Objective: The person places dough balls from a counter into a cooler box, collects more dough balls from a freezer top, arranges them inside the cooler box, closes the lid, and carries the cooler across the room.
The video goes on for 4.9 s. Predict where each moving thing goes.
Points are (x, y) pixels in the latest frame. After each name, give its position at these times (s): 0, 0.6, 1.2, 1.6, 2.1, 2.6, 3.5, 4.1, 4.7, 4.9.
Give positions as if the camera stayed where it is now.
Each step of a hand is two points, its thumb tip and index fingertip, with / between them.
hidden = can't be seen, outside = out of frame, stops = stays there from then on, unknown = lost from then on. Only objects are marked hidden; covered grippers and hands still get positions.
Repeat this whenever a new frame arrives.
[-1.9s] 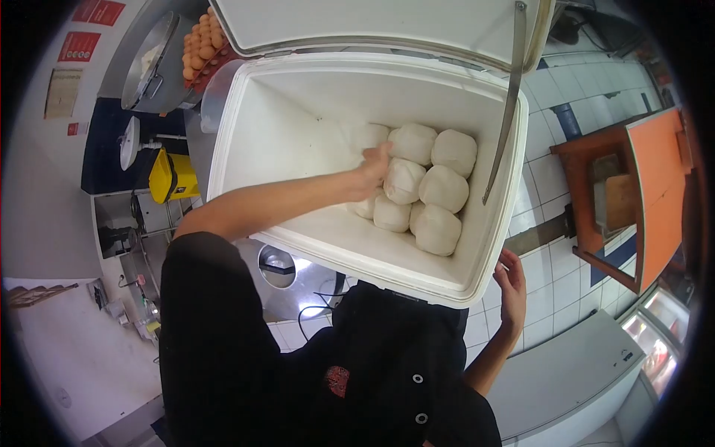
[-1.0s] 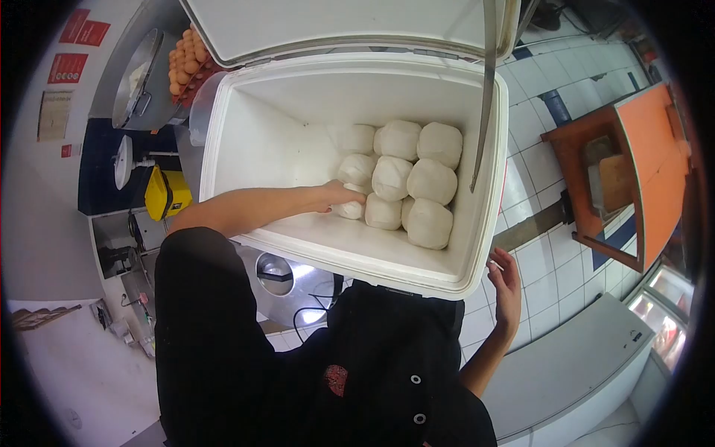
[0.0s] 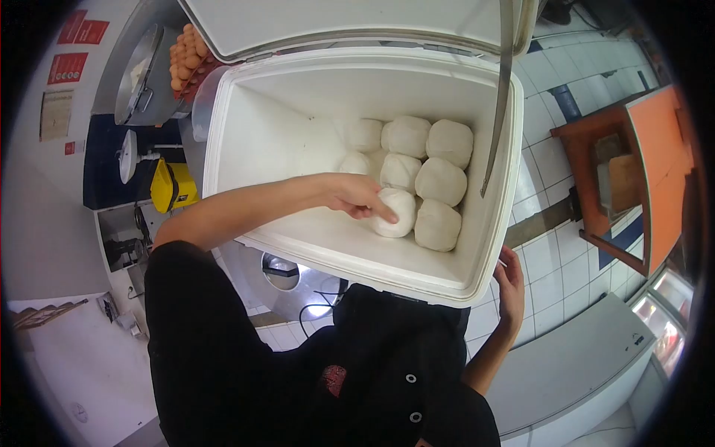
white dough ball: (354, 165) (354, 169) (405, 137) (418, 129) (411, 129) (411, 129) (411, 129) (411, 129) hidden hidden
white dough ball: (364, 134) (364, 134) (364, 134) (364, 134) (364, 134) (367, 141) (401, 170) (409, 292) hidden hidden
left hand: (393, 227)/(386, 219) (368, 174)/(347, 155) (412, 162)/(400, 115) (422, 145)/(409, 115) (371, 123)/(362, 108) (366, 157)/(370, 127) (402, 199)/(395, 134) (334, 361)/(368, 373) (386, 348)/(400, 342) (392, 390)/(402, 386)
right hand: (495, 261)/(499, 246) (496, 256)/(500, 240) (496, 252)/(498, 238) (489, 255)/(492, 241) (492, 254)/(494, 240) (498, 256)/(502, 241) (491, 243)/(494, 224) (444, 314)/(445, 305) (379, 436)/(382, 432) outside/(345, 444)

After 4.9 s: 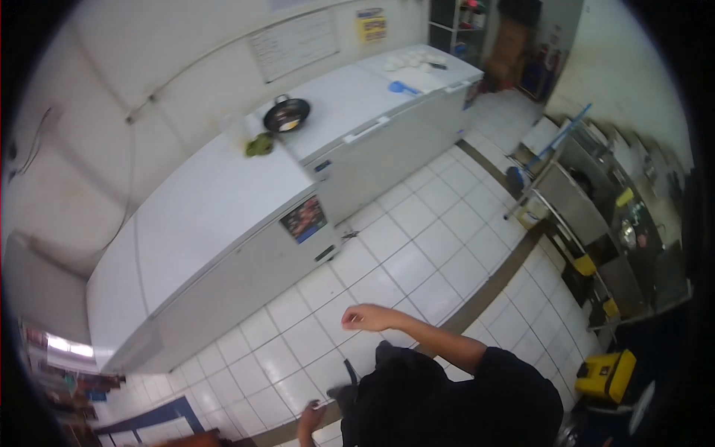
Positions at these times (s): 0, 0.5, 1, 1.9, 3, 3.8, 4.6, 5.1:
white dough ball: hidden (424, 66) (424, 66) (427, 63) (442, 68) (414, 58) (472, 65) (514, 122)
white dough ball: hidden (440, 61) (440, 61) (440, 61) (445, 71) (417, 65) (478, 76) (519, 126)
white dough ball: hidden hidden (430, 58) (430, 58) (430, 58) (417, 52) (454, 63) (487, 101)
white dough ball: hidden hidden (419, 57) (419, 57) (419, 57) hidden (458, 76) (490, 114)
white dough ball: hidden hidden (413, 63) (413, 63) (413, 63) hidden (471, 77) (500, 116)
left hand: (326, 406)/(317, 401) (352, 216)/(352, 218) (443, 120)/(442, 119) (433, 64)/(421, 64) (440, 66)/(439, 69) (414, 54)/(412, 60) (474, 62)/(467, 64) (525, 118)/(510, 126)
right hand: (347, 333)/(346, 330) (463, 266)/(465, 272) (477, 230)/(472, 235) (453, 67)/(454, 68) (427, 57)/(429, 58) (416, 50)/(412, 55) (448, 66)/(447, 66) (477, 104)/(495, 113)

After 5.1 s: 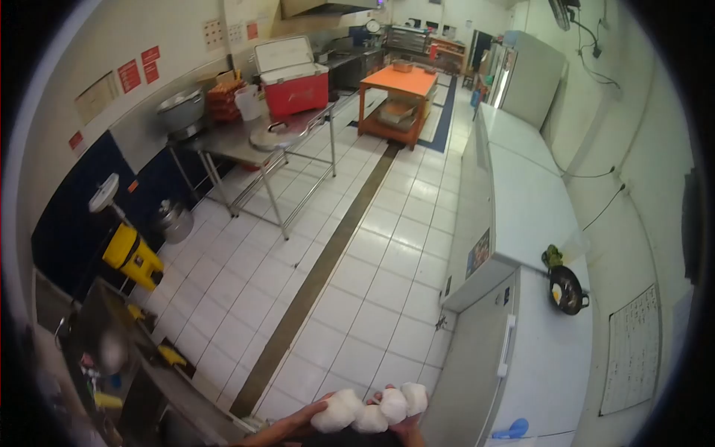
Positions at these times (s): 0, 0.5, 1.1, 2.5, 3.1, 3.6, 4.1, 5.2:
white dough ball: (345, 405) (324, 232) (320, 128) (289, 98) stops
white dough ball: (331, 416) (316, 234) (313, 125) (289, 91) stops
white dough ball: (412, 398) (366, 208) (344, 122) (331, 68) (332, 68) (313, 53) (282, 93) (276, 88)
white dough ball: (392, 406) (357, 233) (344, 137) (335, 77) (336, 78) (315, 59) (288, 97) (291, 96)
white dough ball: (371, 419) (344, 238) (335, 141) (327, 77) (328, 78) (306, 60) (290, 69) (285, 77)
left hand: (330, 404)/(351, 397) (309, 215)/(319, 224) (312, 120)/(318, 124) (292, 89)/(286, 98) (292, 92)/(287, 97) (309, 58)/(307, 62) (295, 68)/(283, 81) (286, 76)/(280, 86)
right hand: (424, 390)/(390, 386) (376, 207)/(345, 220) (351, 124)/(337, 135) (337, 75)/(332, 77) (338, 75)/(336, 76) (316, 54)/(311, 57) (281, 95)/(282, 102) (292, 96)/(288, 99)

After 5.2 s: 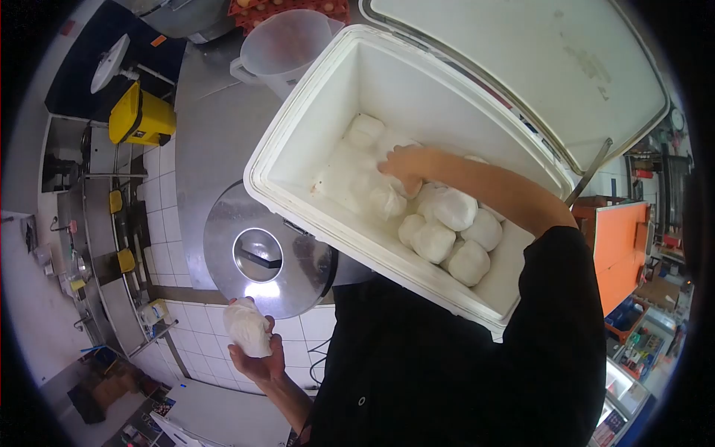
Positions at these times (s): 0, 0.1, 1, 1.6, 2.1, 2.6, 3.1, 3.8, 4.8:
white dough ball: (248, 327) (247, 326) (262, 327) (271, 269) (349, 170) (348, 198) (348, 198) hidden hidden
left hand: (232, 349)/(232, 303) (227, 344)/(231, 301) (222, 345)/(241, 303) (269, 349)/(211, 233) (252, 314)/(202, 273) (239, 340)/(214, 326) (255, 360)/(230, 343) outside outside
right hand: (403, 181)/(386, 173) (406, 190)/(386, 182) (389, 201)/(372, 198) (342, 187)/(322, 164) (359, 181)/(344, 150) (359, 170)/(343, 156) (378, 156)/(374, 151) (228, 397)/(219, 391) (146, 379)/(147, 376)

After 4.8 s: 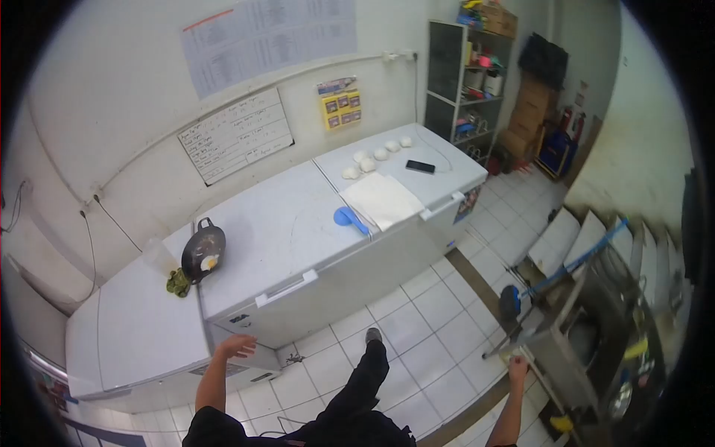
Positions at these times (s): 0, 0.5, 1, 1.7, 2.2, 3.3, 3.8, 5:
white dough ball: (351, 172) (351, 172) (350, 172) (374, 173) (389, 184) (375, 197) (376, 197) (379, 172)
white dough ball: (368, 164) (368, 164) (368, 163) (385, 149) (393, 185) (377, 200) (376, 199) (380, 176)
left hand: (255, 337)/(255, 340) (339, 168)/(333, 178) (353, 165)/(339, 176) (374, 165)/(369, 172) (380, 182)/(383, 185) (365, 195)/(370, 201) (365, 196)/(371, 201) (376, 165)/(370, 174)
right hand: (510, 358)/(509, 359) (422, 203)/(418, 208) (366, 159)/(375, 161) (384, 149)/(382, 153) (387, 167)/(384, 168) (342, 165)/(338, 165) (343, 186)/(341, 187) (427, 132)/(428, 135)

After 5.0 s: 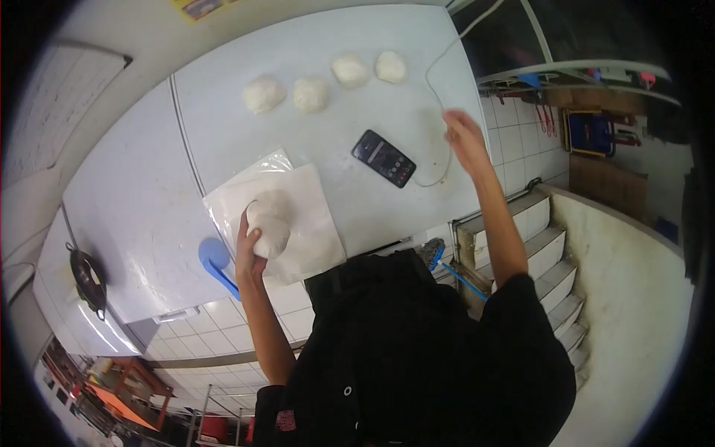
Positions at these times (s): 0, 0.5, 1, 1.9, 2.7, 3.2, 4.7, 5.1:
white dough ball: (271, 210) (285, 183) (328, 230) (239, 86) (305, 67) (322, 65) (277, 434) (274, 445)
white dough ball: (268, 235) (275, 197) (324, 251) (232, 101) (307, 81) (328, 77) (293, 435) outside
white dough ball: (264, 95) (264, 95) (264, 95) (264, 95) (298, 100) (320, 104) (277, 422) (266, 438)
white dough ball: (311, 94) (311, 94) (311, 94) (304, 94) (365, 91) (367, 71) (273, 391) (265, 442)
white dough ball: (351, 69) (351, 69) (351, 69) hidden (371, 75) (366, 55) (260, 402) (256, 446)
white dough ball: (390, 67) (390, 67) (390, 67) (390, 67) (390, 67) (380, 63) (249, 388) (248, 435)
left hand: (257, 228)/(256, 201) (251, 186)/(271, 174) (304, 234)/(310, 216) (233, 88)/(234, 82) (321, 95)/(292, 67) (347, 80)/(310, 60) (283, 443)/(276, 428) outside/(272, 441)
right hand: (447, 114)/(446, 115) (597, 282)/(593, 301) (386, 105)/(359, 84) (295, 110)/(308, 78) (353, 100)/(380, 69) (369, 56)/(377, 56) (258, 408)/(258, 393) outside/(256, 441)

